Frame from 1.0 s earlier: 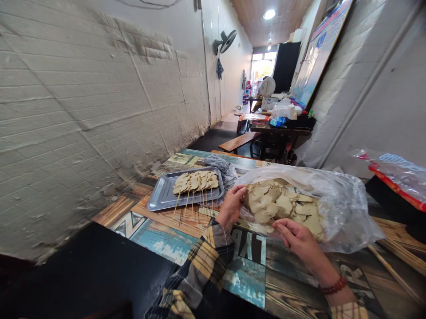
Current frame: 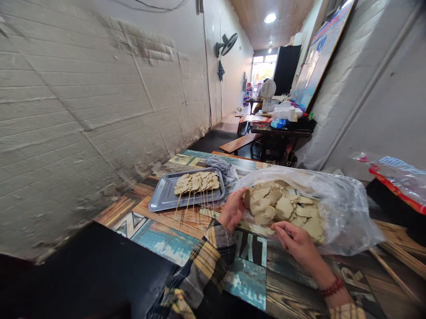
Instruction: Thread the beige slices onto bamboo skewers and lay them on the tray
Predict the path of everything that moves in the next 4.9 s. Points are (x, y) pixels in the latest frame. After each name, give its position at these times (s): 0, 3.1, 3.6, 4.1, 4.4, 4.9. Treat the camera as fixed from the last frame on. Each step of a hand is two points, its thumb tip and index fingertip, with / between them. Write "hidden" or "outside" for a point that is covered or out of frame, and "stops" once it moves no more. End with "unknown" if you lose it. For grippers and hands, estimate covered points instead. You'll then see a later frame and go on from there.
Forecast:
bunch of bamboo skewers: (394, 276) hidden (394, 265) outside outside outside
left hand: (249, 187)/(250, 190) (257, 191)/(258, 192) (278, 207)/(275, 205) (300, 261)/(293, 254) outside/(310, 318) outside

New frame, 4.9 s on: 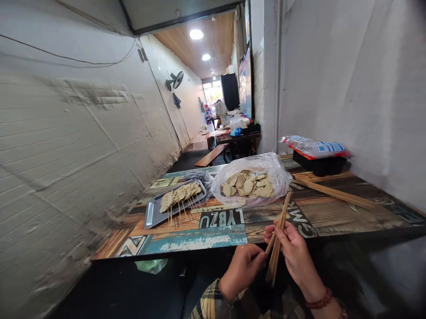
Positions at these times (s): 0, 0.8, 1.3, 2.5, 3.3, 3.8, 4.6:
bunch of bamboo skewers: (278, 237) (286, 242) (330, 201) (325, 201) stops
single bamboo skewer: hidden hidden (259, 251) (241, 190) (268, 184) (267, 184) (270, 191)
left hand: (266, 254)/(266, 267) (268, 262)/(269, 270) (256, 261)/(254, 268) (233, 189)/(233, 194) (250, 187)/(248, 186) (248, 185)/(250, 188) (247, 185)/(248, 183)
right hand: (276, 226)/(275, 223) (279, 231)/(280, 227) (321, 195)/(318, 191) (255, 186)/(250, 185) (262, 173)/(259, 175) (261, 174)/(259, 176) (253, 182)/(252, 184)

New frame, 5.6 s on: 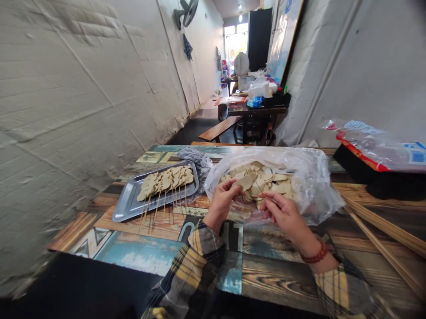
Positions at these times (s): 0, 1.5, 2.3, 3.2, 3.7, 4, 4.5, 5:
single bamboo skewer: (273, 211) (279, 220) hidden (266, 221) stops
beige oval slice: (245, 183) (256, 194) (261, 196) (243, 186) (245, 184) (245, 183) (244, 182) (248, 185)
left hand: (244, 186)/(242, 184) (255, 198)/(254, 188) (256, 201)/(253, 198) (242, 187)/(241, 184) (241, 185)/(239, 183) (240, 185)/(239, 183) (240, 184)/(239, 182) (246, 189)/(244, 186)

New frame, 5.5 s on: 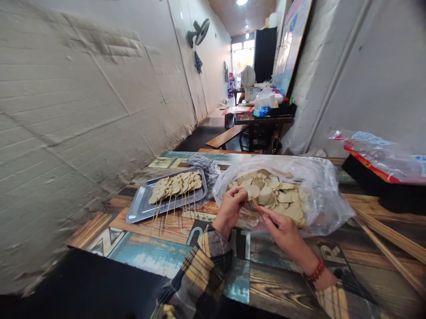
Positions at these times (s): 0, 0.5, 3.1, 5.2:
single bamboo skewer: (270, 225) (271, 222) (274, 221) (287, 214)
beige oval slice: (252, 191) (251, 194) (264, 198) (273, 191)
left hand: (251, 193)/(247, 191) (250, 193)/(246, 196) (257, 194)/(256, 194) (236, 194)/(233, 188)
right hand: (263, 216)/(254, 209) (263, 217)/(255, 211) (265, 209)/(260, 213) (277, 202)/(271, 204)

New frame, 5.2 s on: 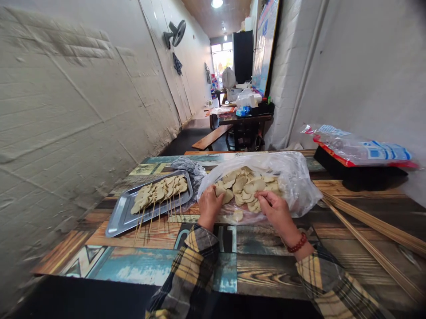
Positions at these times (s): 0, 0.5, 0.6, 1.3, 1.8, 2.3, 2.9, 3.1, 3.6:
single bamboo skewer: (268, 206) (261, 212) (261, 212) (256, 219) stops
beige oval slice: (254, 187) (247, 193) (245, 195) (240, 204) stops
beige oval slice: (219, 190) (226, 189) (226, 188) (222, 184) (223, 184) (225, 185) (227, 187) (224, 192) (220, 197)
left hand: (222, 194)/(219, 189) (227, 187)/(225, 189) (227, 186)/(224, 186) (224, 188)/(222, 187) (225, 188)/(224, 187) (226, 189)/(226, 188) (230, 190)/(228, 187) (227, 187)/(225, 193) (223, 191)/(222, 194)
right hand: (257, 196)/(254, 199) (252, 202)/(249, 206) (250, 204)/(248, 208) (246, 211)/(243, 216) stops

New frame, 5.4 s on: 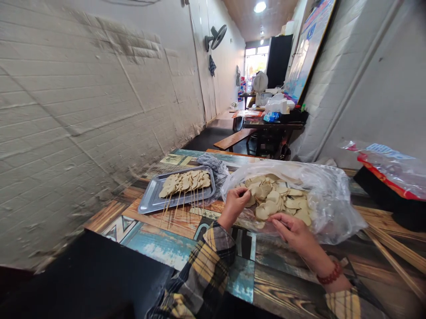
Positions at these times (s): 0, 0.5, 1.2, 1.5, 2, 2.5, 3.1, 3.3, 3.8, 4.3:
single bamboo skewer: (278, 225) (279, 223) (273, 224) (274, 223) (275, 222) (275, 221) (276, 224) (276, 223) (276, 222) (293, 212)
beige oval slice: (264, 211) (264, 206) (259, 204) (259, 203) (259, 202) (259, 201) (261, 201) (262, 202) (266, 207) (282, 197)
beige oval slice: (249, 196) (250, 194) (247, 193) (247, 193) (248, 194) (247, 193) (252, 196) (253, 197) (257, 203) (268, 190)
left hand: (252, 192)/(253, 199) (256, 189)/(255, 198) (255, 191)/(253, 192) (257, 193)/(254, 194) (256, 191)/(256, 194) (250, 185)/(251, 190) (260, 191)/(257, 193) (260, 192)/(258, 193) (266, 197)/(262, 199) (251, 185)/(250, 186)
right hand: (271, 220)/(268, 225) (273, 215)/(268, 218) (268, 219)/(263, 222) (268, 219)/(263, 223) (270, 216)/(265, 220) (270, 215)/(266, 220) (269, 216)/(264, 222) (269, 217)/(265, 224) (270, 215)/(267, 223) (287, 205)/(282, 210)

